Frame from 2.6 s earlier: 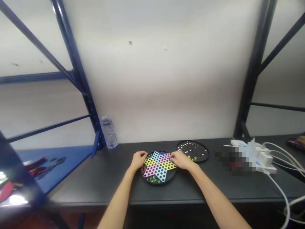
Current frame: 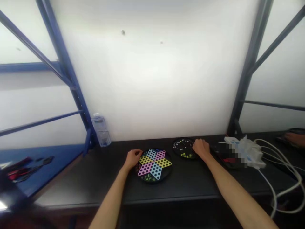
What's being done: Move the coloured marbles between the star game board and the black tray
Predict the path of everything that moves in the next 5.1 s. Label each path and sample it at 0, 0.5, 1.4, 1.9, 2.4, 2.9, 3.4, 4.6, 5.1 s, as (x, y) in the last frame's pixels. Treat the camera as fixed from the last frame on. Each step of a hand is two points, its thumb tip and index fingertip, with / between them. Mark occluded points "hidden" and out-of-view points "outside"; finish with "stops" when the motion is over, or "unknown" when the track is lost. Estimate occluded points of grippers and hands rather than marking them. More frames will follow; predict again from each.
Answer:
right hand: (196, 143)/(197, 144) (196, 144)/(196, 143) (201, 139)/(201, 143) (201, 142)/(199, 140) (199, 155)/(200, 154) (202, 150)/(203, 151) (202, 148)/(203, 148) (205, 144)/(200, 145) (205, 143)/(201, 143)

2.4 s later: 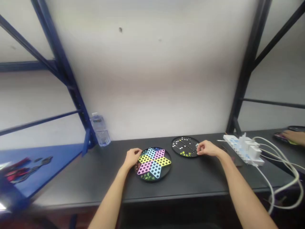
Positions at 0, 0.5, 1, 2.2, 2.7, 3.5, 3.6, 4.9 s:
right hand: (198, 153)/(199, 152) (201, 149)/(202, 149) (201, 146)/(202, 147) (204, 142)/(199, 143) (204, 141)/(200, 141) (204, 142)/(199, 142) (204, 143)/(199, 142) (199, 143)/(195, 143)

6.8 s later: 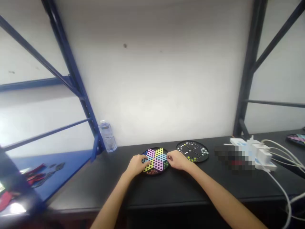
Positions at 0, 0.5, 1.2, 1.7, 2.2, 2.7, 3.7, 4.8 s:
left hand: (151, 161)/(149, 159) (157, 160)/(152, 163) (155, 157)/(154, 155) stops
right hand: (170, 159)/(169, 161) (174, 156)/(171, 154) (175, 142)/(173, 147) (171, 146)/(173, 149) (173, 157)/(171, 157) (174, 142)/(175, 148) unknown

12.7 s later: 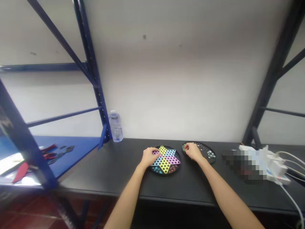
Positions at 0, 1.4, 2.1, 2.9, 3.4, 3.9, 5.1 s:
right hand: (188, 150)/(185, 149) (192, 148)/(189, 148) (189, 147)/(186, 146) (179, 153)/(179, 155) (179, 156)/(180, 156) (179, 154)/(179, 154) (181, 147)/(182, 150)

